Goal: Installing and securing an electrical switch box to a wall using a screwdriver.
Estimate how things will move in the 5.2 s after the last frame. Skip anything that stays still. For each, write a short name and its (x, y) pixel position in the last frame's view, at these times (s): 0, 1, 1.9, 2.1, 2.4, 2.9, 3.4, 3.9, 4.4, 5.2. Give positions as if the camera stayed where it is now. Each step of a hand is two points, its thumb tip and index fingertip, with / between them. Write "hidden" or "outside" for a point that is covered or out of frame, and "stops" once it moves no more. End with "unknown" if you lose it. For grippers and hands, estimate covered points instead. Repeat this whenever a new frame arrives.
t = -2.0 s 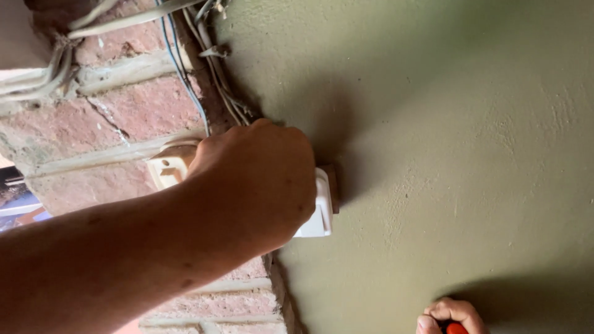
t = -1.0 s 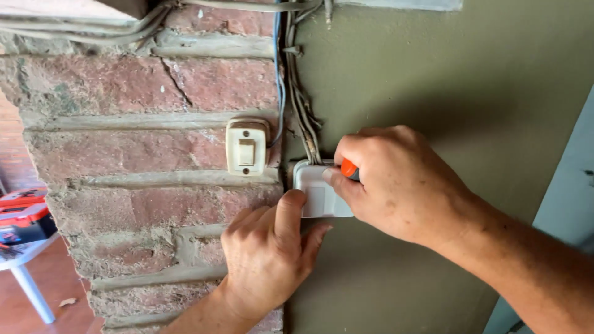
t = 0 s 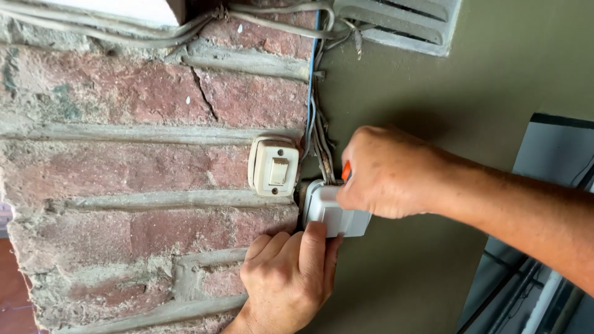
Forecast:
orange and black screwdriver: (347, 172) (394, 140) (416, 176) (463, 141) (446, 156) (420, 170) (420, 171) (422, 172) (414, 175) (421, 175)
white switch box: (336, 211) (322, 211) (361, 209) (364, 210) (367, 206) (370, 206) (376, 207) (379, 206) (377, 207) (383, 205)
small metal screw: hidden hidden (361, 195) (358, 193) (356, 190) (362, 189) (366, 190) (369, 190) (368, 190) (377, 190)
left hand: (339, 237)/(318, 225) (332, 244)/(317, 246) (362, 218)/(352, 201) (348, 206)/(345, 200) (352, 205)/(350, 194) (356, 199)/(356, 192) (359, 202)/(365, 198) (362, 201)/(368, 198) (361, 201)/(367, 198) (367, 193)/(372, 200)
right hand: (321, 203)/(374, 189) (357, 176)/(374, 204) (381, 211)/(415, 152) (427, 150)/(467, 111) (450, 146)/(464, 131) (449, 159)/(436, 151) (448, 166)/(434, 156) (452, 163)/(434, 155) (443, 168)/(428, 160) (450, 166)/(435, 160)

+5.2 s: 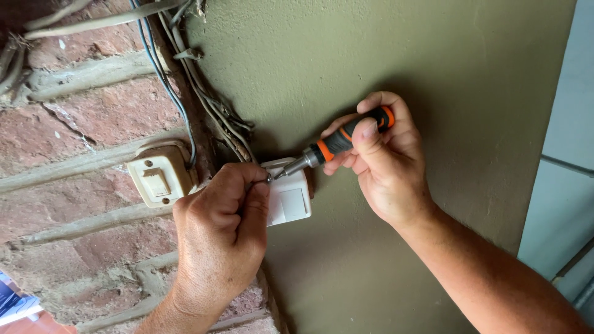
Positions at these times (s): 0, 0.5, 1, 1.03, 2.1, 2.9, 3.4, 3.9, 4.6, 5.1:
orange and black screwdriver: (337, 143) (339, 147) (332, 151) (332, 151) (329, 146) (358, 207) (305, 218) (308, 220) stops
white switch box: (282, 195) (282, 196) (281, 196) (281, 197) (283, 196) (289, 202) (289, 219) (271, 217) (268, 213) (267, 212)
left hand: (256, 186)/(265, 192) (257, 187)/(267, 190) (257, 186)/(265, 193) (258, 186)/(265, 192) (259, 183)/(264, 189) (240, 198)/(251, 199) (254, 216)/(260, 191) (262, 189)/(253, 191) (251, 194)/(246, 202) (243, 181)/(240, 193)
right hand: (364, 126)/(362, 115) (367, 139)/(371, 120) (360, 139)/(358, 124) (360, 139)/(358, 124) (358, 134)/(353, 116) (380, 187)/(386, 169) (272, 232)/(293, 187) (276, 234)/(296, 190) (276, 233)/(291, 189) (274, 234)/(287, 190)

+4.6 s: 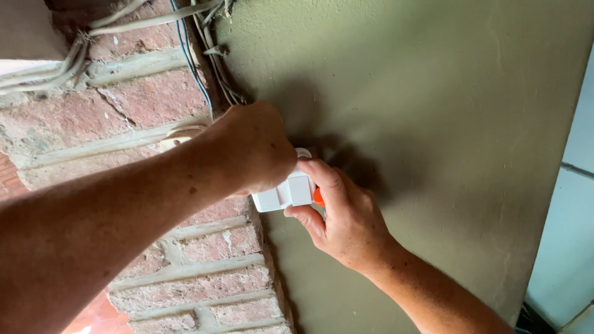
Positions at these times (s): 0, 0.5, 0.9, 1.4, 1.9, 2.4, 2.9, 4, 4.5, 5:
orange and black screwdriver: (319, 197) (319, 197) (298, 174) (297, 157) (295, 139) (294, 118) (286, 110) (299, 118) (292, 118) (285, 119)
white switch box: (283, 186) (283, 186) (268, 178) (247, 183) (244, 187) (235, 187) (234, 188) (238, 180) (252, 178) (236, 181)
left hand: (270, 167)/(264, 175) (263, 157)/(259, 169) (272, 212)/(265, 223) (282, 212)/(270, 227) (257, 224)/(245, 241) (253, 233)/(239, 253) (244, 216)/(220, 180) (254, 195)/(223, 159) stops
right hand: (289, 206)/(305, 165) (288, 206)/(301, 165) (276, 173)/(298, 171) (277, 172)/(285, 185) (266, 172)/(278, 176) (260, 156)/(266, 179) (251, 148)/(264, 170) (246, 156)/(260, 170) (287, 155)/(286, 170) (235, 171)/(261, 172)

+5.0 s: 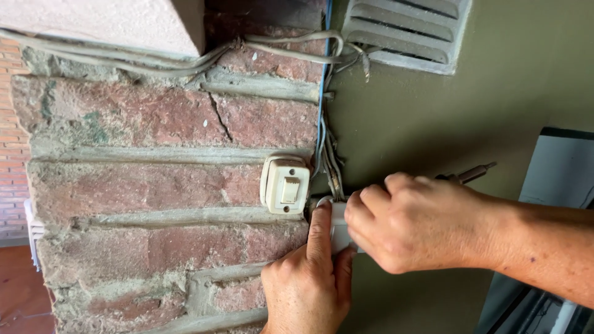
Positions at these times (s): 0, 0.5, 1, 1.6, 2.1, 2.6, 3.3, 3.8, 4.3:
orange and black screwdriver: (445, 181) (466, 194) (443, 194) (454, 196) (457, 190) (464, 193) (474, 197) (459, 132) (445, 170)
white switch box: (341, 226) (345, 231) (340, 229) (345, 230) (343, 229) (350, 231) (348, 234) (366, 228) (388, 230)
left hand: (351, 246)/(319, 200) (354, 253)/(320, 201) (349, 250)/(320, 201) (353, 256)/(325, 201) (353, 251)/(322, 200) (354, 251)/(323, 202) (354, 253)/(328, 205) (364, 247)/(351, 208) (375, 224)/(375, 215)
right hand: (363, 217)/(382, 222) (369, 213)/(388, 220) (375, 220)/(384, 226) (379, 219)/(387, 233) (379, 211)/(393, 235) (373, 214)/(399, 228) (384, 208)/(390, 223) (451, 141)/(428, 111) (465, 126)/(479, 116)

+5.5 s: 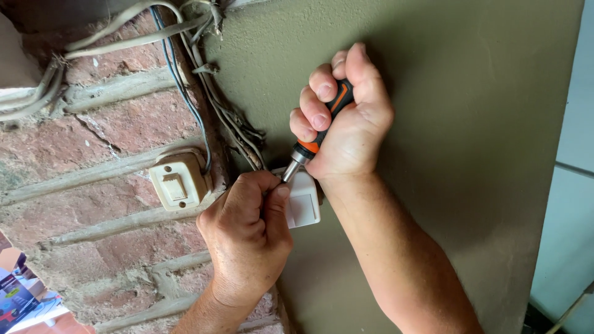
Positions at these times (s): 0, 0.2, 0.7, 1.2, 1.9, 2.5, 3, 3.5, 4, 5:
orange and black screwdriver: (320, 130) (321, 131) (318, 137) (325, 127) (369, 192) (379, 227) (382, 235) (388, 239) (379, 235) (351, 224)
left hand: (275, 188)/(275, 192) (274, 189)/(274, 190) (271, 193)/(271, 197) (278, 195)/(279, 194) (260, 196)/(269, 200) (255, 192)/(260, 204) (260, 185)/(255, 203) (253, 195)/(246, 206) (260, 192)/(256, 208) (246, 196)/(245, 217)
right hand: (355, 48)/(343, 79) (357, 50)/(344, 79) (359, 58)/(344, 86) (353, 38)/(345, 69) (370, 198)/(391, 154) (369, 219)/(382, 191) (369, 225)/(382, 204) (375, 227)/(386, 210) (361, 230)/(366, 217) (330, 225)/(331, 219)

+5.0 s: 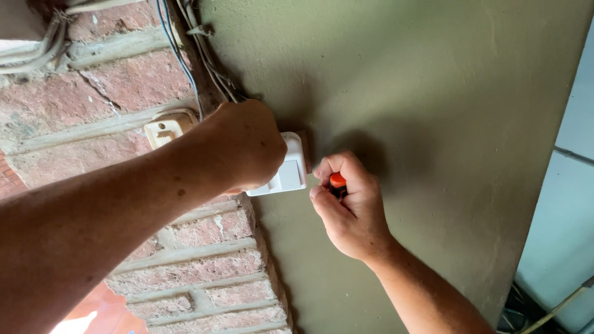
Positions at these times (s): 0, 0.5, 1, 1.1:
left hand: (240, 155)/(239, 175) (265, 142)/(243, 161) (249, 151)/(259, 154) (249, 152)/(256, 159)

